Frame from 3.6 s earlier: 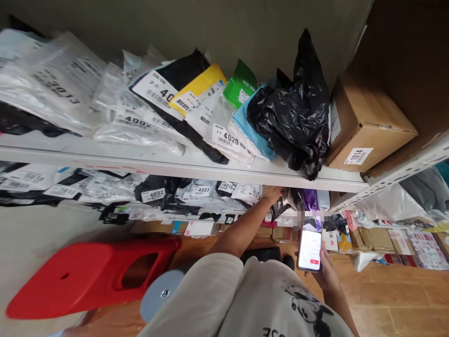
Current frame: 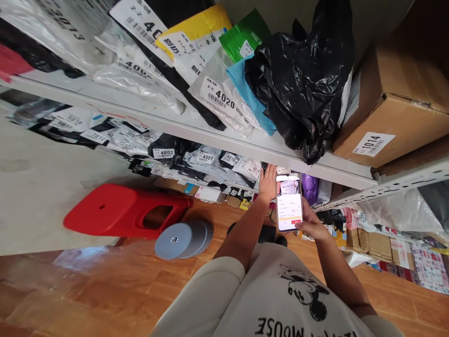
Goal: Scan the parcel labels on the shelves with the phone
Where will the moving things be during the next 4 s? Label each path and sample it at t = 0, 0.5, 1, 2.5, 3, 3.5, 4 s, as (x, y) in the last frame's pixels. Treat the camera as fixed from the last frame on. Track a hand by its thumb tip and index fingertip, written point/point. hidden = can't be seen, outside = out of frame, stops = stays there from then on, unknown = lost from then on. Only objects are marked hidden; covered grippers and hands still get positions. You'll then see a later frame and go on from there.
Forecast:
smartphone: (289, 203) (297, 208) (323, 221) hidden (317, 257) (317, 278) (307, 264)
right hand: (293, 226)/(290, 192) (298, 229)/(299, 197) (321, 240)/(328, 208) unknown

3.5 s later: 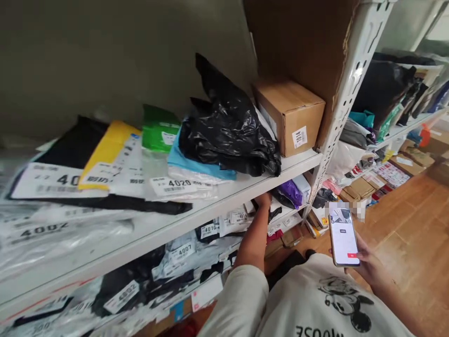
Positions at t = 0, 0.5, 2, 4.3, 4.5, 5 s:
smartphone: (343, 236) (331, 235) (269, 217) (318, 224) (316, 222) (313, 216)
right hand: (352, 256)/(341, 224) (341, 250)/(325, 223) (275, 212)/(267, 210) (330, 243)/(316, 216) (327, 240)/(313, 214) (323, 232)/(313, 210)

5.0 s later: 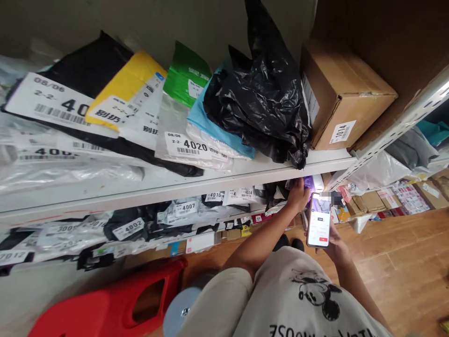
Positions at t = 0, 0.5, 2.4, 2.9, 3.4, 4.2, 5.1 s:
smartphone: (319, 220) (320, 208) (315, 200) (317, 202) (328, 201) (336, 200) (336, 230)
small black mailer bag with white label: (275, 193) (286, 188) hidden hidden hidden (298, 185) hidden
left hand: (306, 189)/(304, 178) (300, 194)/(301, 187) unknown
right hand: (325, 240)/(320, 214) (331, 219)/(317, 200) (327, 190)/(307, 195) (331, 209)/(309, 193) (339, 217)/(322, 193) (345, 217)/(331, 189) (343, 242)/(334, 217)

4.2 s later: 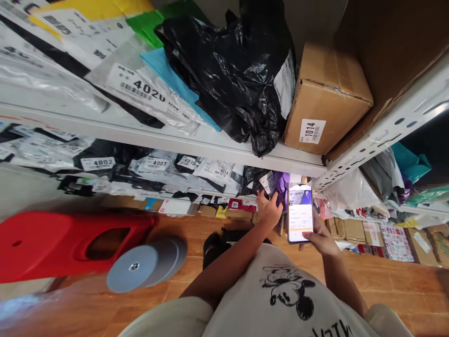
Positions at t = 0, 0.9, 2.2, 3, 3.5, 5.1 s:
smartphone: (300, 213) (290, 246) (268, 214) (281, 224) (298, 236) (303, 254)
purple mailer bag: (281, 185) (271, 192) (271, 185) (271, 190) (274, 191) (287, 210)
left hand: (279, 203)/(276, 194) (264, 180)/(271, 166) (260, 186)/(270, 168) (260, 187)/(269, 168) (259, 187)/(268, 167) (278, 190)/(284, 183)
right hand: (300, 235)/(302, 200) (290, 262)/(296, 231) (276, 220)/(272, 205) (269, 247)/(287, 214) (286, 253)/(306, 225) (293, 276)/(311, 241)

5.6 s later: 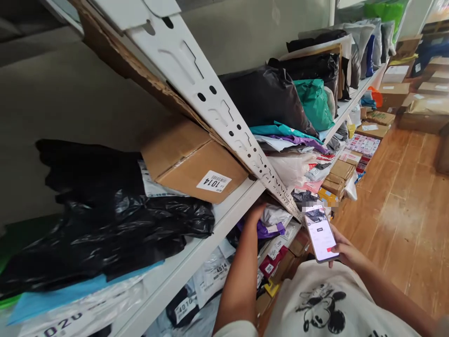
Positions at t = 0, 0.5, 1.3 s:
smartphone: (321, 233) (293, 245) (280, 211)
white plastic parcel: (271, 212) (270, 217) (260, 222)
right hand: (330, 251)/(317, 219) (299, 251)/(287, 233) (282, 199)/(275, 207)

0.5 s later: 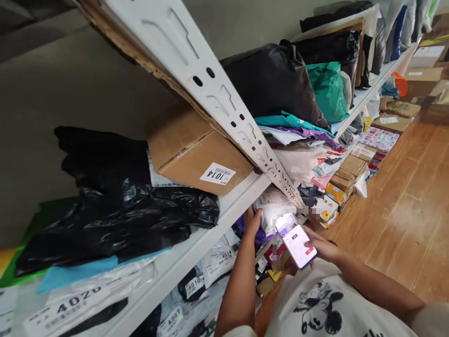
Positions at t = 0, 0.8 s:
smartphone: (295, 240) (285, 205)
white plastic parcel: (274, 210) (264, 213)
right hand: (302, 247)/(290, 227) (287, 194)/(279, 201)

